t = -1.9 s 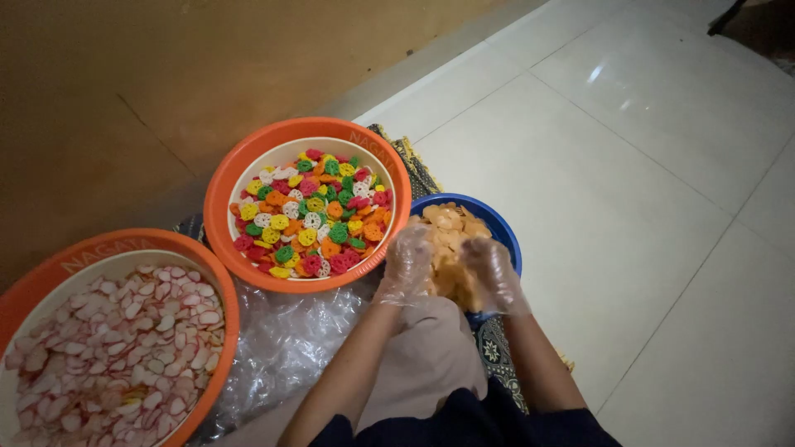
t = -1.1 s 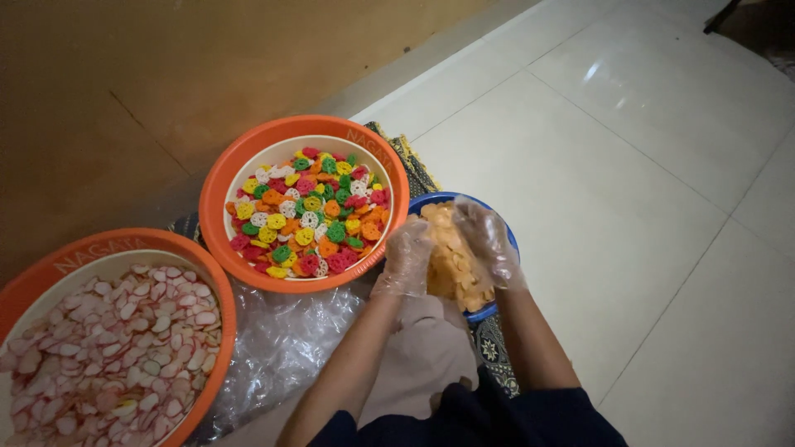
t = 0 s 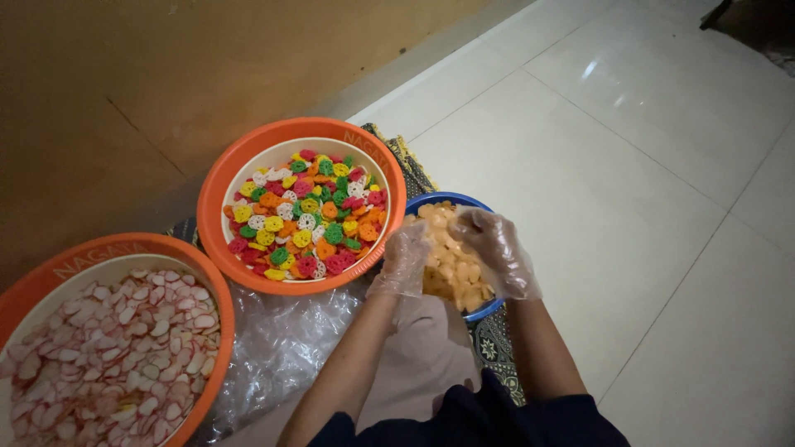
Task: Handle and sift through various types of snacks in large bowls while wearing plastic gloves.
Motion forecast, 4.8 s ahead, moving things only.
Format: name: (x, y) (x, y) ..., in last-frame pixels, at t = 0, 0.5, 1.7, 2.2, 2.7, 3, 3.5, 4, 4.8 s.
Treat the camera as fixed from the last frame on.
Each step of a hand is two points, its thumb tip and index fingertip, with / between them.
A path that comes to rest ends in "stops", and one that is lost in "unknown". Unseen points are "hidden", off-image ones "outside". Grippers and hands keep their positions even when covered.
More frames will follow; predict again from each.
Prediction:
left hand: (410, 216)/(405, 236) (410, 219)/(409, 222) (415, 235)/(416, 245) (419, 239)/(414, 238) (419, 234)/(415, 232) (414, 230)/(410, 231) (414, 227)/(408, 227) (414, 236)/(409, 231) (408, 232)/(404, 227)
right hand: (443, 236)/(449, 226) (424, 234)/(423, 223) (444, 288)/(447, 263) (450, 243)/(453, 234) (415, 232)/(417, 230) (421, 223)/(422, 211) (430, 276)/(430, 256) (455, 249)/(451, 244) (446, 226)/(448, 216)

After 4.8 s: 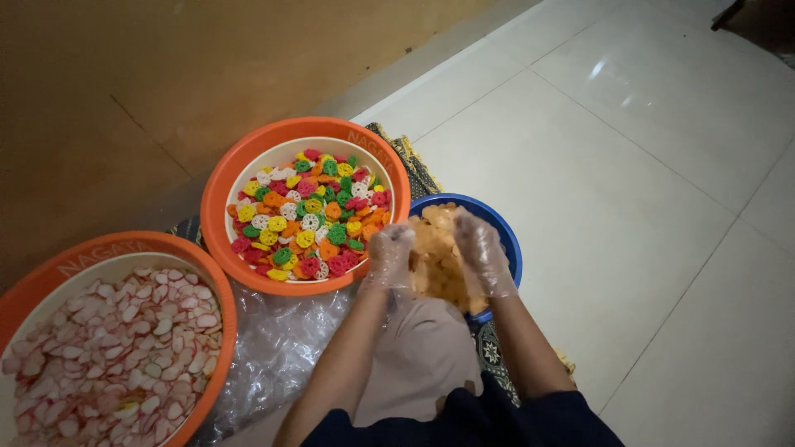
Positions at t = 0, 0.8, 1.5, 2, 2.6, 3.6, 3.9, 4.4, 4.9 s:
left hand: (411, 234)/(407, 229) (413, 231)/(408, 226) (413, 236)/(409, 230) (413, 232)/(408, 226) (411, 235)/(407, 229) (413, 235)/(408, 228) (412, 233)/(407, 226) (409, 232)/(404, 226) (401, 237)/(398, 247)
right hand: (450, 228)/(451, 218) (453, 265)/(448, 272) (422, 231)/(432, 219) (417, 229)/(417, 215) (436, 269)/(441, 262) (425, 237)/(427, 231) (414, 238)/(412, 222) (429, 237)/(435, 233) (427, 230)/(426, 225)

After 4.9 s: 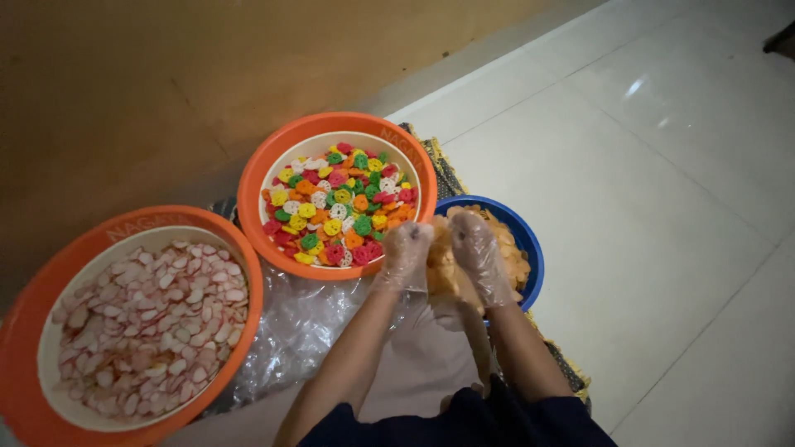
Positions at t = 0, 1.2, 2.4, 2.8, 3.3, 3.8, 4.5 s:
clear plastic snack bag: (445, 271) outside hidden hidden hidden hidden hidden
clear plastic snack bag: hidden hidden hidden hidden (312, 331) (343, 308) (399, 282)
left hand: (425, 233)/(421, 243) outside outside (205, 421)/(221, 400) (290, 334)/(272, 323) (271, 289)/(280, 270) (369, 258)/(365, 254)
right hand: (452, 229)/(450, 224) outside outside (261, 383)/(259, 391) (321, 315)/(315, 310) (377, 260)/(389, 246) (438, 238)/(439, 264)

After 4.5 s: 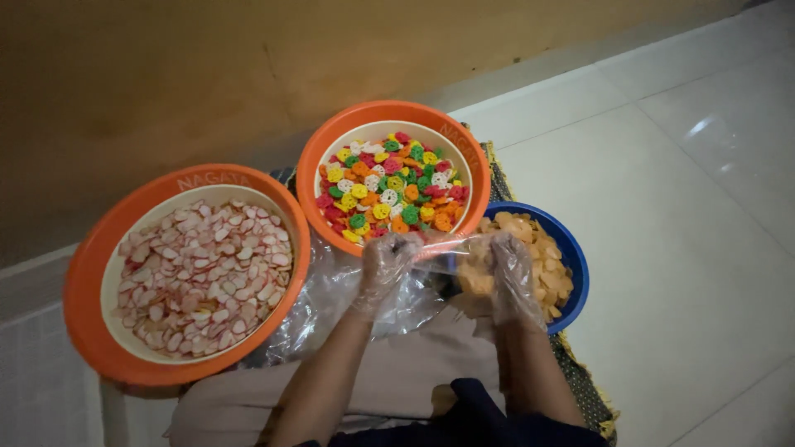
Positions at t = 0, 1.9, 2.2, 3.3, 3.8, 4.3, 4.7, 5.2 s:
clear plastic snack bag: (447, 273) (506, 287) (507, 286) (480, 271) (488, 269) (492, 281) (509, 284) (499, 280)
left hand: (421, 245)/(418, 241) (495, 237)/(491, 246) (497, 243)/(500, 247) (495, 224)/(492, 228) (509, 232)/(502, 237) (480, 248)/(487, 247) (512, 246)/(508, 256) (498, 235)/(497, 245)
right hand: (492, 237)/(490, 263) (514, 241)/(520, 226) (516, 239)/(521, 222) (469, 278)/(461, 267) (512, 265)/(513, 253) (552, 248)/(552, 241) (523, 255)/(522, 244) (540, 240)/(540, 234)

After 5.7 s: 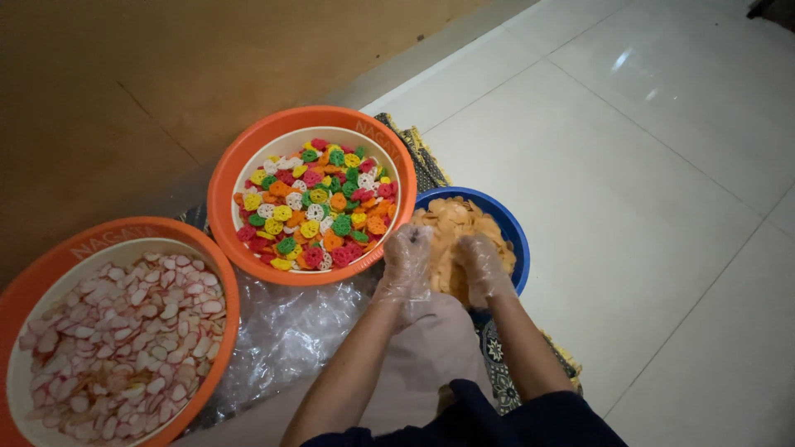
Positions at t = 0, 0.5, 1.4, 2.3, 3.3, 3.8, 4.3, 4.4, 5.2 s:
clear plastic snack bag: (430, 271) (436, 272) (445, 276) (430, 270) (449, 275) (429, 268) (428, 268) (428, 269) (448, 270)
right hand: (469, 249)/(465, 255) (464, 243)/(468, 214) (455, 218)/(456, 205) (452, 267)/(453, 258) (438, 237)/(435, 226) (462, 270)/(461, 260) (466, 263)/(466, 271) (480, 256)/(473, 258) (443, 212)/(443, 196)

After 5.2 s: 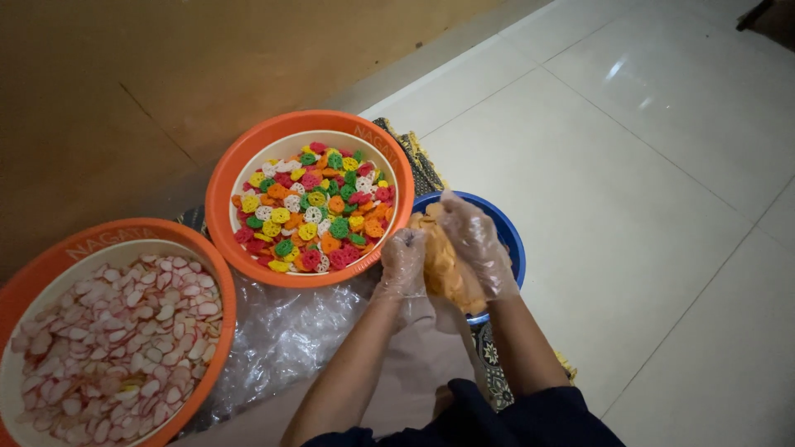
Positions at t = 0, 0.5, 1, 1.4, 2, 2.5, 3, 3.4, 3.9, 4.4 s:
clear plastic snack bag: (443, 273) (421, 271) (422, 270) (443, 273) (447, 277) (443, 275) (421, 271) (422, 269) (439, 275) (444, 275)
right hand: (438, 215)/(438, 200) (442, 277)/(451, 284) (459, 249)/(455, 240) (446, 225)/(444, 215) (443, 215)/(444, 212) (439, 219)/(446, 212) (446, 280)/(451, 275) (475, 250)/(471, 250) (442, 234)/(439, 229) (439, 213)/(441, 211)

